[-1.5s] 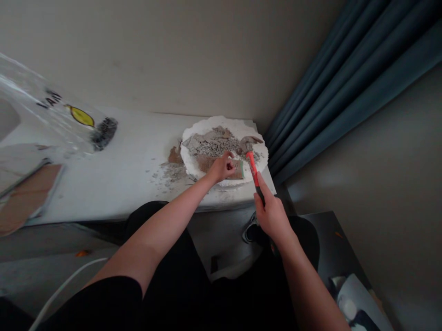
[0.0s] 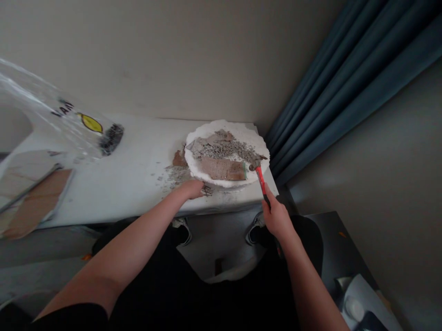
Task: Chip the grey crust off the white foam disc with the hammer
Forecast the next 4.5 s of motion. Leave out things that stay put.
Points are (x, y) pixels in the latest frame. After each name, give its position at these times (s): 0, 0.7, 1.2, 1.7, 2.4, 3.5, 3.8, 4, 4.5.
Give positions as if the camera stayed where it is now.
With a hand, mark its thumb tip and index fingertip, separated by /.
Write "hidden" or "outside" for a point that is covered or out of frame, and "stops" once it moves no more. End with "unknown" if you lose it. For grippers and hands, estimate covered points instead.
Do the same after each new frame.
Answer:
red and black claw hammer: (263, 186) (260, 189) (260, 189) (261, 190) (261, 189) (264, 178) (257, 179) stops
left hand: (201, 196)/(202, 192) (202, 190)/(204, 188) (231, 173)/(233, 171) (239, 167)/(239, 167) (240, 168)/(240, 168) (239, 169)/(240, 161) stops
right hand: (264, 202)/(265, 184) (262, 206)/(263, 188) (262, 206)/(264, 188) (262, 205)/(263, 188) (263, 206)/(263, 188) (265, 200)/(267, 180) (260, 200)/(259, 179) stops

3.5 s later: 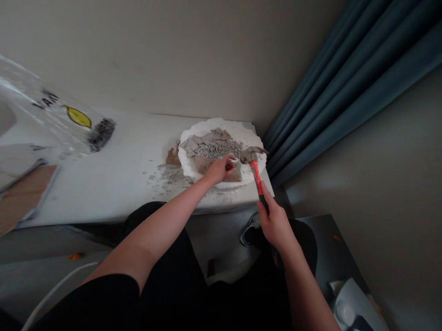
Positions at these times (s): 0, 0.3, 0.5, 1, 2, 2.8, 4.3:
red and black claw hammer: (258, 181) (251, 182) (252, 181) (251, 181) (248, 181) (254, 189) (253, 190)
left hand: (235, 171)/(236, 162) (235, 171)/(234, 160) (235, 171)/(234, 161) (235, 172)/(234, 161) (230, 170)/(232, 157) (193, 206)/(187, 206) (236, 170)/(237, 169)
right hand: (259, 204)/(262, 183) (254, 203)/(254, 182) (253, 202)/(254, 179) (253, 201)/(254, 179) (250, 202)/(252, 180) (256, 206)/(257, 187) (255, 207)/(256, 189)

